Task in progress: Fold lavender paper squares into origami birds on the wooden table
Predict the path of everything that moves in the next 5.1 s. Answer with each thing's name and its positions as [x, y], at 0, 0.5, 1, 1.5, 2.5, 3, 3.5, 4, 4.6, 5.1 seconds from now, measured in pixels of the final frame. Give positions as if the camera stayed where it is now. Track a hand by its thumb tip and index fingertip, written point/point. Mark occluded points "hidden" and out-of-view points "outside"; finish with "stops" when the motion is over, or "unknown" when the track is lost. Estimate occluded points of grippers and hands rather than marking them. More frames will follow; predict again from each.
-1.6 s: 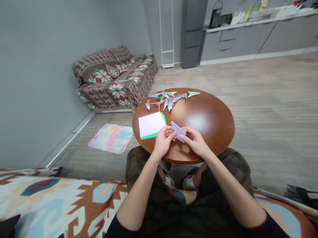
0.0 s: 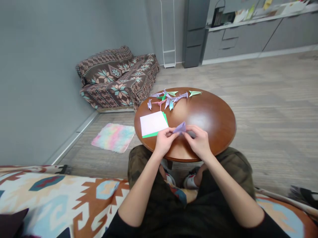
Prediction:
folded lavender paper: [180, 129] [183, 135] [183, 137] [180, 128] [181, 133] [181, 127] [182, 110] [180, 109] [179, 108] [177, 111]
left hand: [181, 133]/[178, 132] [185, 139]/[182, 135] [185, 140]/[182, 138] [181, 134]/[175, 128] [179, 132]/[179, 134] [181, 123]/[179, 122] [180, 106]/[179, 104] [180, 108]/[179, 106] [175, 100]/[179, 102] [177, 103]/[179, 104]
right hand: [184, 133]/[184, 132] [180, 136]/[182, 138] [186, 127]/[186, 126] [182, 130]/[186, 129] [182, 131]/[183, 137] [182, 121]/[181, 117] [180, 108]/[180, 105] unknown

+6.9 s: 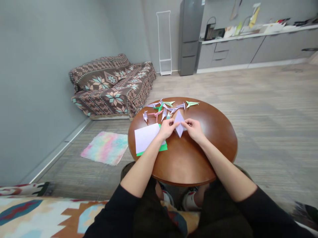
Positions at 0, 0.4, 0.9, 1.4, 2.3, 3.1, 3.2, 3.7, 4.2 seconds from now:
folded lavender paper: [179, 124] [180, 120] [182, 120] [176, 119] [175, 121] [178, 124] [178, 124] [179, 118] [178, 117]
left hand: [182, 123]/[178, 125] [179, 120]/[176, 123] [178, 118]/[176, 119] [164, 109]/[178, 115] [173, 114]/[179, 118] [174, 116]/[181, 119] [174, 116]/[180, 119] [174, 118]/[176, 114] [177, 119]/[176, 116]

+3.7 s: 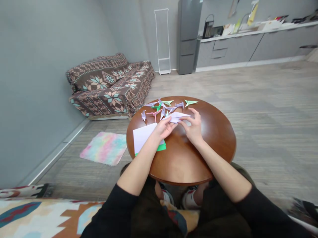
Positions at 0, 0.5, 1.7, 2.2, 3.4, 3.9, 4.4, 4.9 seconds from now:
left hand: [172, 117]/[174, 114] [175, 118]/[174, 115] [176, 118]/[176, 119] [176, 118]/[174, 117] [178, 121]/[175, 122] [179, 120]/[176, 120] [179, 120]/[176, 116] [178, 119]/[175, 121]

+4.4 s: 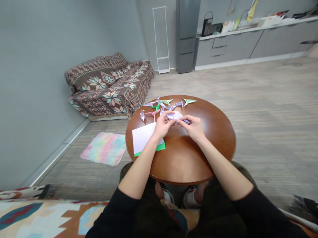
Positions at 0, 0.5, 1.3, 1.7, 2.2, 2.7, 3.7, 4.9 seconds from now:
folded lavender paper: [177, 116] [176, 116] [176, 117] [176, 117] [175, 115] [176, 115] [176, 116] [181, 131]
left hand: [178, 120]/[174, 115] [177, 119]/[174, 120] [179, 120]/[172, 121] [179, 119]/[173, 120] [175, 117]/[174, 115] [178, 118]/[175, 117] [178, 118]/[176, 116] [181, 136]/[179, 132]
right hand: [177, 119]/[178, 121] [178, 119]/[181, 123] [177, 119]/[182, 124] [177, 119]/[183, 124] [177, 120]/[179, 120] [177, 119]/[180, 120] [180, 116]/[182, 116] [187, 132]/[188, 136]

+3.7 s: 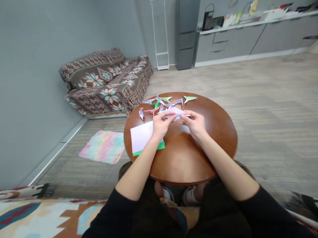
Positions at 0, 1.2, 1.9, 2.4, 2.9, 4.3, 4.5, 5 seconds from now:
folded lavender paper: [175, 114] [181, 130] [181, 143] [176, 144] [182, 145] [171, 142] stops
left hand: [178, 116]/[176, 114] [182, 136]/[179, 131] [179, 146]/[177, 144] [175, 145]/[163, 133] [183, 148]/[169, 131] [185, 150]/[181, 147] [185, 150]/[182, 148] [184, 149]/[182, 149]
right hand: [180, 114]/[182, 114] [188, 131]/[189, 135] [192, 142]/[192, 146] [198, 141]/[198, 142] [184, 155]/[186, 154] [187, 149]/[188, 150] [185, 151]/[186, 152] [186, 151]/[187, 153]

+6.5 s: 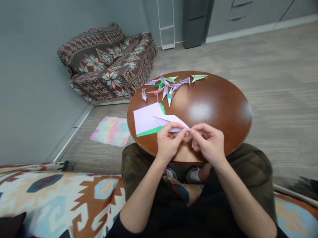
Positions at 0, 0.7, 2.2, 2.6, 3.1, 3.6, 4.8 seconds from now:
folded lavender paper: [171, 122] [179, 113] [176, 117] [193, 126] [196, 132] [193, 134] [191, 132]
left hand: [188, 129]/[184, 129] [189, 128]/[180, 131] [182, 125]/[177, 135] [188, 133]/[185, 140] [195, 134]/[192, 137] [196, 132]/[193, 134] [194, 130]/[190, 136]
right hand: [189, 130]/[190, 133] [185, 131]/[187, 135] [185, 137]/[187, 139] [198, 126]/[201, 116] [196, 129]/[208, 113] [192, 126]/[196, 122] [191, 130]/[198, 119]

